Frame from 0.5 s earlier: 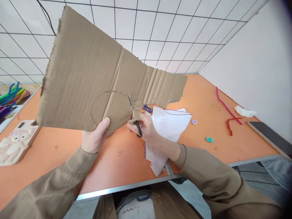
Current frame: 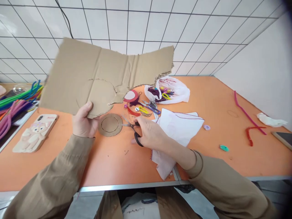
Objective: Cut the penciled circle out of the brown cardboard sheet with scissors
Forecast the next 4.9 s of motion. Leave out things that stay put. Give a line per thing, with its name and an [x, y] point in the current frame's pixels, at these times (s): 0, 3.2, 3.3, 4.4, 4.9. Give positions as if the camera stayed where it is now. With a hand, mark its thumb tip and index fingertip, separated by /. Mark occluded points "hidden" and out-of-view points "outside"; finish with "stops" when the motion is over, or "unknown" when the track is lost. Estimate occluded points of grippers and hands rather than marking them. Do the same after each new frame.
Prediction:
brown cardboard sheet with penciled circle: [104, 72] [133, 123] [133, 123] [129, 124] [137, 116]
black-handled scissors: [134, 129] [122, 146] stops
right hand: [132, 140]/[133, 124] [152, 138]/[140, 130] [151, 137]/[140, 130] [139, 151]/[133, 145] [150, 130]/[152, 125]

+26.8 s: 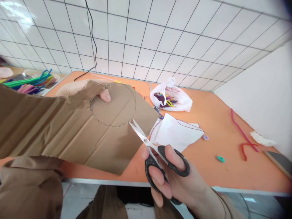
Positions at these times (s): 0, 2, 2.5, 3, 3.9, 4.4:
brown cardboard sheet with penciled circle: hidden [126, 112] [119, 132] [117, 95] [137, 91] [131, 70]
black-handled scissors: [155, 152] [203, 114] [180, 99] [174, 108] [175, 111] [179, 111]
right hand: [164, 143]/[142, 157] [204, 117]/[190, 109] [177, 99]/[172, 97] [166, 108]/[169, 109] [167, 111]/[169, 112] [169, 112]/[168, 110]

